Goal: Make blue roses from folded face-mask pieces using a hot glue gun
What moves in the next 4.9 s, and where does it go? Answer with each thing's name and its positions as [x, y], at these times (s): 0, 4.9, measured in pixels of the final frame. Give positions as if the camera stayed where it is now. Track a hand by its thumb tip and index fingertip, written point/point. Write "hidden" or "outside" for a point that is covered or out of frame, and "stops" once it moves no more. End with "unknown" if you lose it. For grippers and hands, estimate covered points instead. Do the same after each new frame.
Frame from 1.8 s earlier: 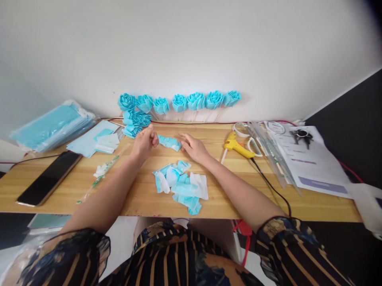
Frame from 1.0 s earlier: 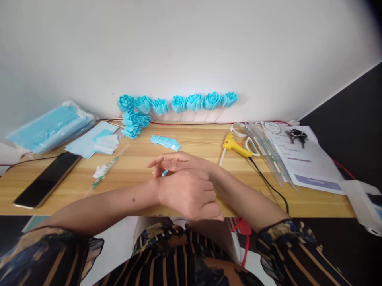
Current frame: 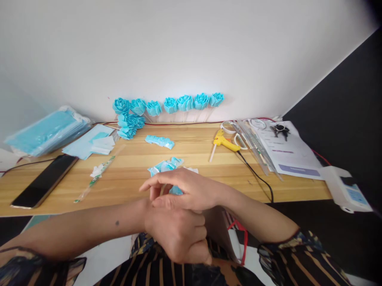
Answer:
left hand: [213, 262]/[193, 242] [147, 216]/[145, 222]
right hand: [151, 206]/[141, 198] [192, 138]/[198, 149]

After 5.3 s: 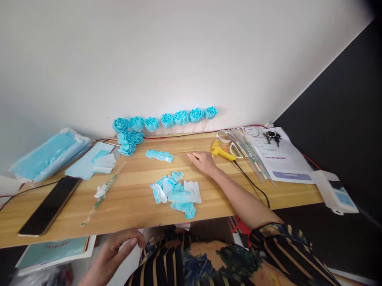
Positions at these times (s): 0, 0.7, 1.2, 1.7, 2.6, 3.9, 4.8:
left hand: [137, 237]/[141, 248] [164, 160]/[164, 173] [162, 157]/[165, 169] [163, 157]/[166, 169] [163, 156]/[164, 170] [163, 157]/[165, 166] [116, 123]/[119, 124]
right hand: [188, 155]/[194, 164] [212, 134]/[212, 122] [210, 124]/[208, 115] [200, 124]/[197, 117] [167, 129]/[163, 123] [180, 158]/[184, 165] [180, 164]/[183, 169]

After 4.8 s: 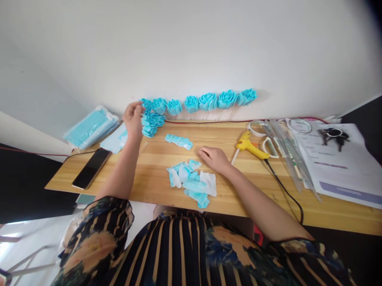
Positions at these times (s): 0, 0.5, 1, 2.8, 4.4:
blue mask rose on a stick: [147, 105] [147, 105] [147, 105] [147, 105] [127, 88]
left hand: [139, 104]/[142, 104] [130, 100]/[131, 95] [134, 103]/[131, 98] [131, 107]/[132, 103] [128, 103]/[131, 106]

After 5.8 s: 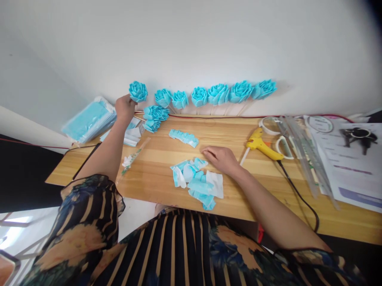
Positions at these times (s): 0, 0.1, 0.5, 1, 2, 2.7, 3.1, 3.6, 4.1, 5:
blue mask rose on a stick: [138, 91] [141, 96] [145, 98] stops
left hand: [133, 102]/[136, 105] [135, 104]/[137, 107] [138, 106]/[139, 108] [139, 106]/[141, 107] [169, 126]/[170, 133] [184, 137]/[181, 145] [165, 123]/[165, 136] [194, 151]/[188, 157] [197, 158]/[191, 159] [196, 159]/[199, 133]
right hand: [205, 152]/[203, 156] [205, 152]/[202, 156] [205, 153]/[202, 156] [204, 153]/[203, 156] [206, 150]/[208, 158] [206, 152]/[208, 157] [206, 152]/[209, 159] [201, 163]/[201, 159] [207, 154]/[207, 154] [199, 160]/[198, 151]

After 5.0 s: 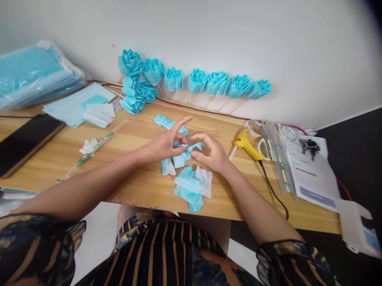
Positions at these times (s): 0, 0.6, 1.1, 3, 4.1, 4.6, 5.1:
pleated blue face-mask strip: [187, 150] [185, 149] [185, 148] [187, 142] [193, 140] [188, 142] [187, 146]
left hand: [186, 151]/[194, 120] [185, 147]/[193, 120] [183, 145]/[192, 125] [186, 146]/[188, 125] [183, 128]/[190, 130] [187, 140]/[184, 143] [188, 136]/[184, 145]
right hand: [190, 152]/[190, 142] [193, 148]/[194, 150] [193, 149]/[193, 147] [201, 137]/[195, 129] [202, 141]/[200, 140] [204, 138]/[197, 131] [197, 145]/[191, 146]

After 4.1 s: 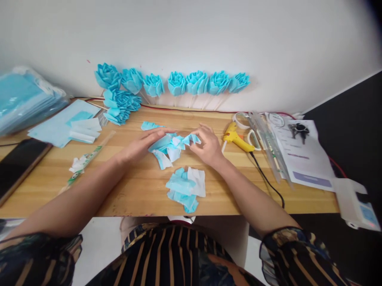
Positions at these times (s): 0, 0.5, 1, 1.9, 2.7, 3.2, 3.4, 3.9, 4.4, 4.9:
pleated blue face-mask strip: [181, 142] [176, 145] [175, 149] [177, 151] [177, 153] [177, 152] [177, 153] [178, 152] [178, 152] [178, 148]
left hand: [167, 133]/[176, 133] [174, 144]/[172, 146] [173, 140]/[173, 148] [172, 145]/[172, 150] [174, 147]/[175, 152] [173, 148]/[173, 153] [173, 149]/[173, 154] [174, 148]/[173, 154] [175, 147]/[173, 153] [172, 140]/[171, 148]
right hand: [189, 142]/[188, 142] [190, 139]/[182, 134] [185, 147]/[179, 149] [177, 147]/[185, 152] [180, 149]/[180, 153] [177, 151]/[179, 152] [179, 150]/[180, 153] [178, 150]/[180, 153] [179, 149]/[180, 153] [182, 146]/[181, 149]

